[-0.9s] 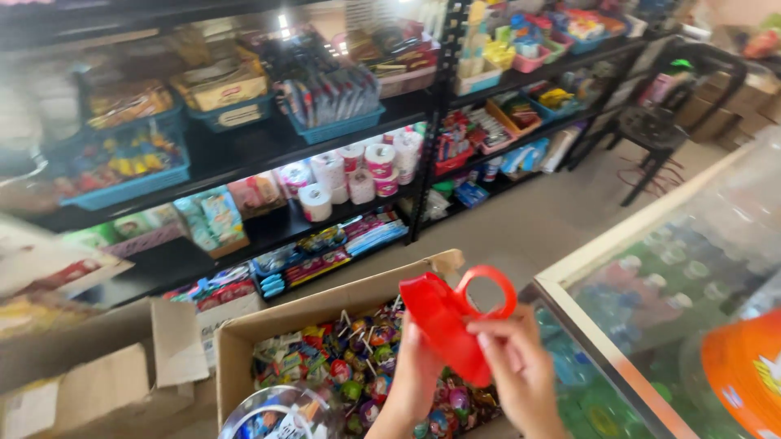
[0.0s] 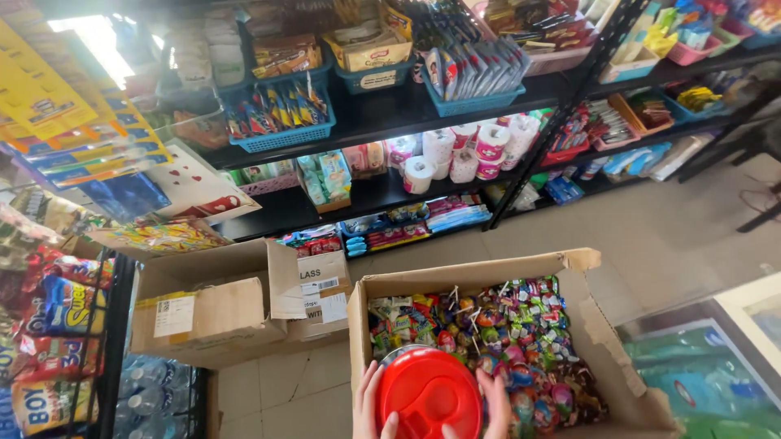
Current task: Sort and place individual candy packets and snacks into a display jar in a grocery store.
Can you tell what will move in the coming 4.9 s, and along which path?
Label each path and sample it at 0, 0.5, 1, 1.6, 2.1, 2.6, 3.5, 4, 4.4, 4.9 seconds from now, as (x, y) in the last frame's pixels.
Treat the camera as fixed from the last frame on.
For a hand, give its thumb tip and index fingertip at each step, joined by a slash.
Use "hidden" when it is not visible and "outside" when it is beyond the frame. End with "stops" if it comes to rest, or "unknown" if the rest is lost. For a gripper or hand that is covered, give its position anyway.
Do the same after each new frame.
clear plastic candy jar: (417, 402) hidden hidden hidden hidden hidden (409, 437) (405, 438) (415, 436) (416, 427)
left hand: (395, 411)/(377, 370) (383, 402)/(379, 364) outside/(354, 377) outside/(364, 382) outside/(372, 382) outside/(369, 385) outside/(363, 384) outside/(358, 379) outside/(367, 386) outside/(363, 380)
right hand: (453, 405)/(478, 369) (458, 407)/(464, 376) (470, 399)/(468, 373) (466, 396)/(465, 371) (466, 394)/(462, 369) (469, 392)/(460, 368) (437, 367)/(437, 345) (473, 354)/(463, 341) (450, 365)/(446, 352) (446, 364)/(442, 350)

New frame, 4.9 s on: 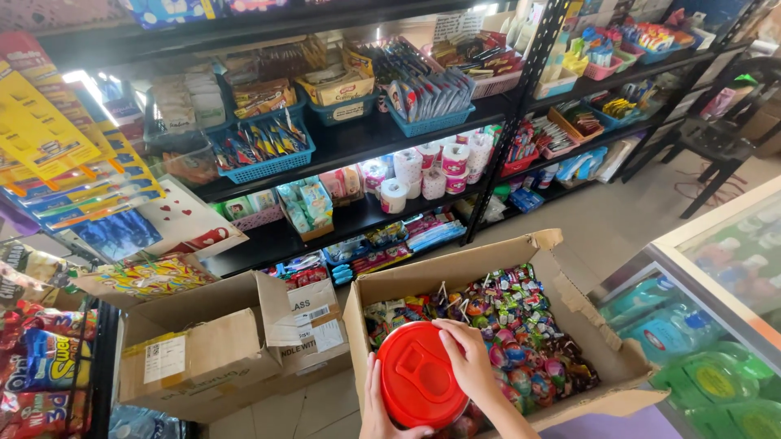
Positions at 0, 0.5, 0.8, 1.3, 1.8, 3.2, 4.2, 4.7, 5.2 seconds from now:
left hand: (430, 429)/(370, 364) (404, 414)/(373, 366) (424, 426)/(369, 371) (404, 422)/(367, 372) (409, 413)/(375, 366) (439, 429)/(373, 357) (422, 405)/(373, 354) (435, 422)/(375, 348) (437, 417)/(378, 347)
right hand: (443, 334)/(438, 324) (464, 349)/(455, 338) (471, 338)/(447, 334) (481, 339)/(458, 337) (511, 352)/(495, 356) (425, 425)/(454, 335) (439, 420)/(461, 325) (429, 417)/(463, 328) (422, 411)/(465, 332)

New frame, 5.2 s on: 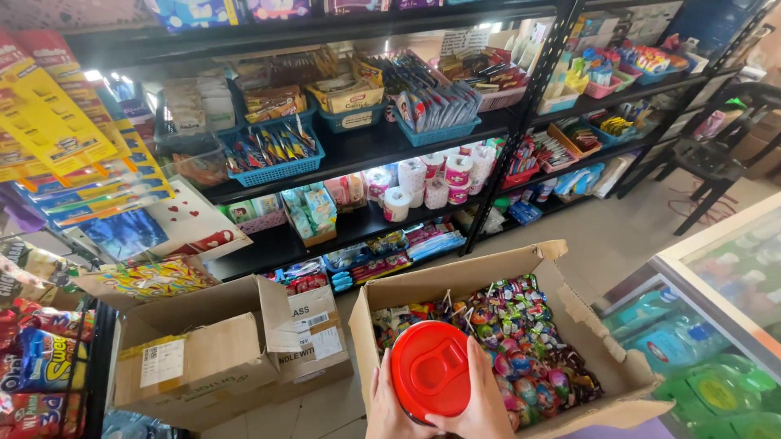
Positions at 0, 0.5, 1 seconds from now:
right hand: (430, 418)/(474, 338) (421, 413)/(424, 383) (462, 314)/(455, 320)

